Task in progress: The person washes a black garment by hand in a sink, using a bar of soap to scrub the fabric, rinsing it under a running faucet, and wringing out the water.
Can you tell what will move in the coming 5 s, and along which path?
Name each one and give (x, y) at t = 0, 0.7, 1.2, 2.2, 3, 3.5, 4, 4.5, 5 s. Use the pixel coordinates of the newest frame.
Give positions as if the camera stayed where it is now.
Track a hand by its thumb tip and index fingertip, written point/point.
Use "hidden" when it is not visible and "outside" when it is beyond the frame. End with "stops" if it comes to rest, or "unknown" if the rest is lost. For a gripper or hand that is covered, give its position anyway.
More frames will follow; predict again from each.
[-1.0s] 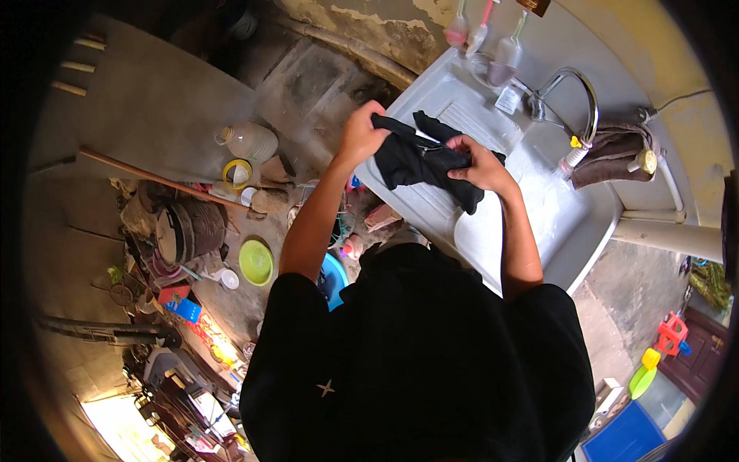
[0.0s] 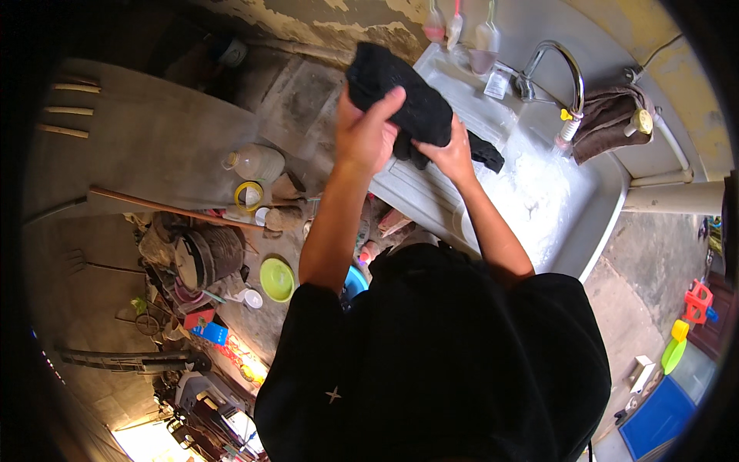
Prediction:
black garment: (413, 106) (424, 155) (425, 158) (455, 150) (440, 167) (435, 180) (442, 135) (443, 164) (449, 181)
left hand: (398, 90)/(379, 61) (386, 155)/(376, 135) (431, 163)/(424, 145) (431, 121)/(440, 126) (439, 170)/(433, 152) (441, 142)/(435, 149) (437, 131)/(424, 138) (445, 146)/(437, 129) (441, 155)/(436, 155)
right hand: (420, 145)/(438, 112) (463, 166)/(465, 142) (432, 163)/(430, 144) (446, 108)/(454, 114) (441, 170)/(440, 153) (440, 154)/(444, 155) (454, 137)/(458, 139) (438, 151)/(441, 135) (441, 158)/(447, 161)

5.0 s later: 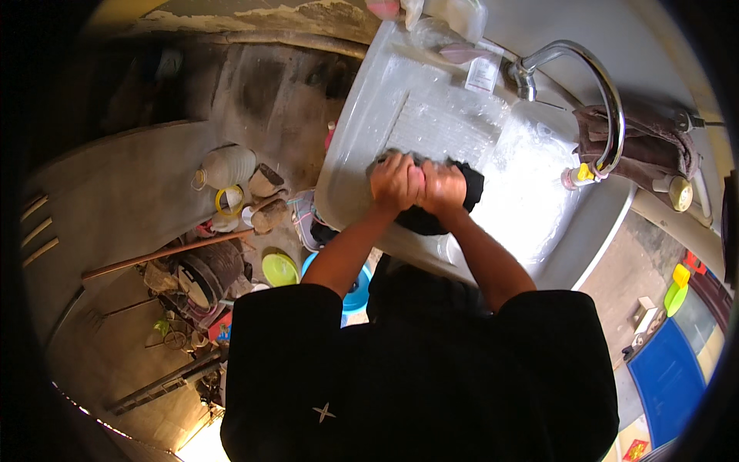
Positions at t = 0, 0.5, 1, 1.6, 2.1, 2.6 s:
black garment: (430, 201) (416, 187) (396, 176) (412, 192) (412, 188) (413, 180)
left hand: (417, 170)/(411, 169) (371, 138)/(376, 147) (306, 161)/(325, 189) (358, 170)/(351, 168) (411, 175)/(398, 168) (409, 151)/(395, 160)
right hand: (417, 173)/(425, 174) (430, 171)/(437, 162) (446, 155)/(443, 165) (485, 161)/(493, 155) (423, 182)/(429, 162) (424, 146)/(431, 149)

